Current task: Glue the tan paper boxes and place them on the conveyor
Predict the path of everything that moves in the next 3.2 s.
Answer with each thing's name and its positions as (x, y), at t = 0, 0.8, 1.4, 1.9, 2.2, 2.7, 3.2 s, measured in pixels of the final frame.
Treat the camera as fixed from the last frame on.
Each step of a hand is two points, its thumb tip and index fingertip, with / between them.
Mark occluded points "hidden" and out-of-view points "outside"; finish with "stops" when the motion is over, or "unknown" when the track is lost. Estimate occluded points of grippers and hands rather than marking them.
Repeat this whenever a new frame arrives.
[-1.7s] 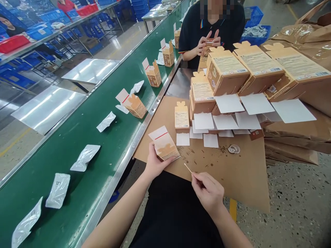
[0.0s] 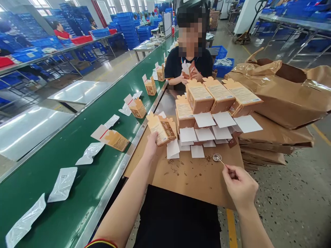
tan paper box: (159, 130) (152, 152) (156, 159) (160, 163) (98, 158) (105, 144) (105, 144)
tan paper box: (170, 129) (170, 129) (170, 129) (170, 129) (170, 129) (170, 129) (162, 135)
thin wooden glue stick: (223, 163) (169, 174) (181, 178) (181, 183) (183, 184) (197, 177) (222, 164)
left hand: (157, 129)/(161, 128) (156, 159)/(150, 151) (163, 171)/(154, 158) (163, 172)/(157, 159) (120, 159)/(103, 155) (126, 156)/(119, 153) (161, 137)/(159, 134)
right hand: (226, 165)/(224, 169) (171, 175)/(167, 182) (187, 184)/(182, 187) (188, 188)/(183, 193) (190, 189)/(187, 195) (203, 184)/(201, 189) (225, 167)/(223, 170)

